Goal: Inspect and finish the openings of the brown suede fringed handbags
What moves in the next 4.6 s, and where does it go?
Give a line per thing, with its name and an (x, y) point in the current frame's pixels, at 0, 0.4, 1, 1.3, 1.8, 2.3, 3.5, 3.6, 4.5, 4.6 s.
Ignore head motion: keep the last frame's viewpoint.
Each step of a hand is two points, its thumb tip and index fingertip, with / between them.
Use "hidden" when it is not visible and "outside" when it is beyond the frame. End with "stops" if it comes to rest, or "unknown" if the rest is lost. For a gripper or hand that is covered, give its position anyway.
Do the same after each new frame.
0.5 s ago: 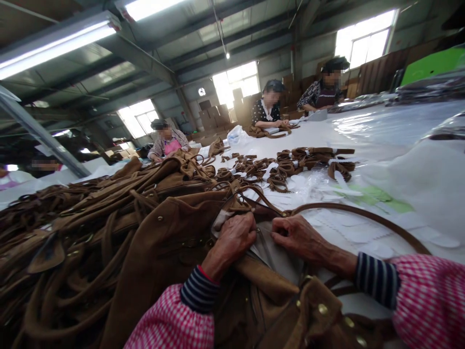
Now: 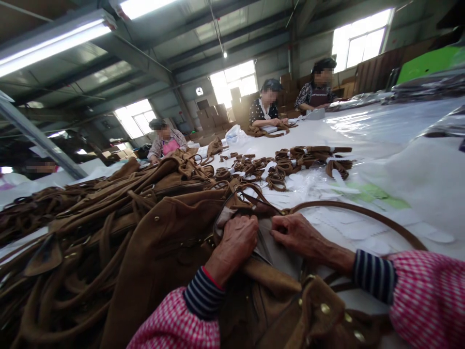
left hand: (251, 232)/(255, 226) (253, 233)/(257, 224) (249, 222)/(254, 223) (250, 222)/(255, 221) (251, 222)/(255, 222) (248, 223)/(253, 219) (246, 227)/(253, 224) (247, 226)/(253, 225) (255, 221)/(252, 228) (257, 231)/(258, 233)
right hand: (275, 232)/(281, 238) (274, 233)/(281, 239) (274, 234)/(280, 240) (272, 233)/(278, 238) (270, 232)/(276, 238) (259, 228)/(255, 229) (259, 224)/(260, 228) (259, 224)/(260, 227) (267, 257)/(274, 259) (269, 256)/(276, 258)

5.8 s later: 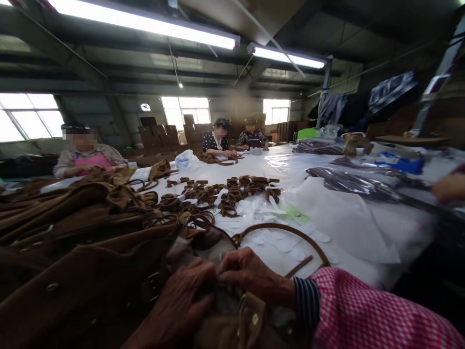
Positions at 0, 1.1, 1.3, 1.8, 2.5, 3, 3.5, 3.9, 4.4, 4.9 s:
brown suede handbag with grey lining: (211, 301) (207, 296) (208, 294) (208, 295) (215, 316) (212, 322) (213, 322) (215, 326) (214, 321) (220, 329)
small green tag: hidden hidden (284, 212) (293, 205) (218, 273) (213, 274) hidden hidden hidden hidden
left hand: (212, 296)/(215, 293) (214, 284)/(211, 298) (215, 286)/(211, 304) (218, 292)/(214, 313) (224, 302)/(223, 312) (224, 303)/(223, 318) (220, 298)/(219, 318) (223, 294)/(222, 309) (222, 289)/(228, 294) (220, 288)/(225, 277)
right hand: (218, 285)/(222, 285) (291, 216)/(291, 215) (290, 215)/(289, 215) (296, 207)/(293, 202) (223, 274)/(220, 267) (222, 285)/(221, 284) (216, 285)/(217, 282) (221, 284)/(222, 285) (233, 281)/(223, 280) (229, 301)/(222, 289)

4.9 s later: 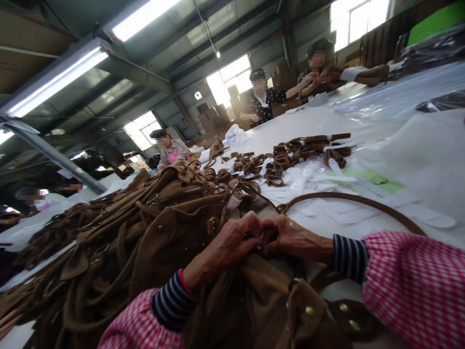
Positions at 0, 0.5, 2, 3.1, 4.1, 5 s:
brown suede handbag with grey lining: (258, 273) (255, 277) (256, 282) (260, 279) (252, 255) (242, 264)
left hand: (258, 244)/(261, 237) (257, 260)/(254, 260) (252, 258)/(253, 259) (276, 242)/(277, 249) (262, 232)/(262, 240) (273, 237)/(272, 243)
right hand: (266, 256)/(260, 245) (264, 253)/(262, 241) (257, 247)/(267, 250) (267, 234)/(277, 240) (258, 233)/(264, 236) (295, 194)/(303, 201)

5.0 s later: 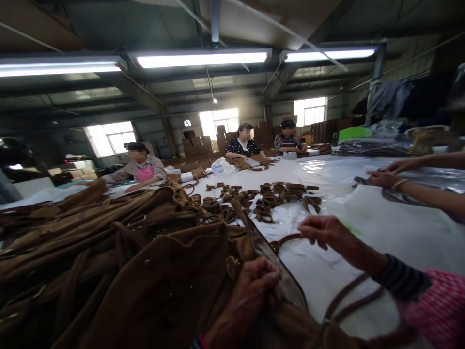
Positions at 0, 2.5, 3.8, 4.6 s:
brown suede handbag with grey lining: (251, 308) (245, 278) (270, 323) (268, 346)
bundled brown suede strap: hidden (269, 199) (331, 278) (305, 294)
left hand: (285, 273)/(280, 281) (273, 284)/(273, 289) (281, 274)/(280, 286) (279, 279)/(279, 287)
right hand: (299, 231)/(302, 239) (271, 192)/(271, 190) (300, 245)/(307, 247) (273, 255)/(282, 265)

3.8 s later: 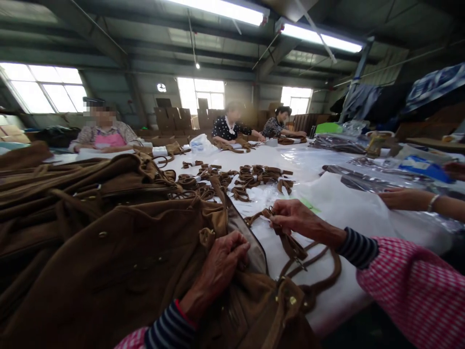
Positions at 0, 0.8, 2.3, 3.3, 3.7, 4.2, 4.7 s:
brown suede handbag with grey lining: (236, 286) (233, 304) (236, 302) (238, 304) (241, 305) stops
bundled brown suede strap: (292, 246) (274, 257) (276, 260) stops
left hand: (251, 245)/(248, 255) (248, 249)/(248, 256) (247, 251)/(246, 242) (245, 249)/(249, 253) stops
right hand: (271, 221)/(276, 222) (246, 229)/(252, 238) (258, 243)/(257, 244) (247, 246)/(249, 250) (249, 244)/(254, 248) (252, 243)/(253, 249) (249, 244)/(252, 252)

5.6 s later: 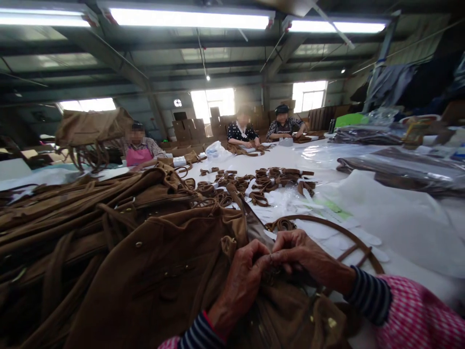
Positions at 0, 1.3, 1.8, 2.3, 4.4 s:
brown suede handbag with grey lining: (258, 301) (271, 312) (266, 319) (257, 315) (270, 283)
bundled brown suede strap: (292, 273) (304, 252) (308, 233) (308, 233) hidden
left hand: (273, 255)/(271, 264) (244, 279)/(268, 264) (239, 299)/(254, 297) (244, 297)/(255, 301) (264, 231)/(264, 219)
right hand: (270, 256)/(276, 260) (316, 236)/(310, 241) (285, 279)/(287, 280) (261, 237)/(258, 241) (277, 236)/(264, 237)

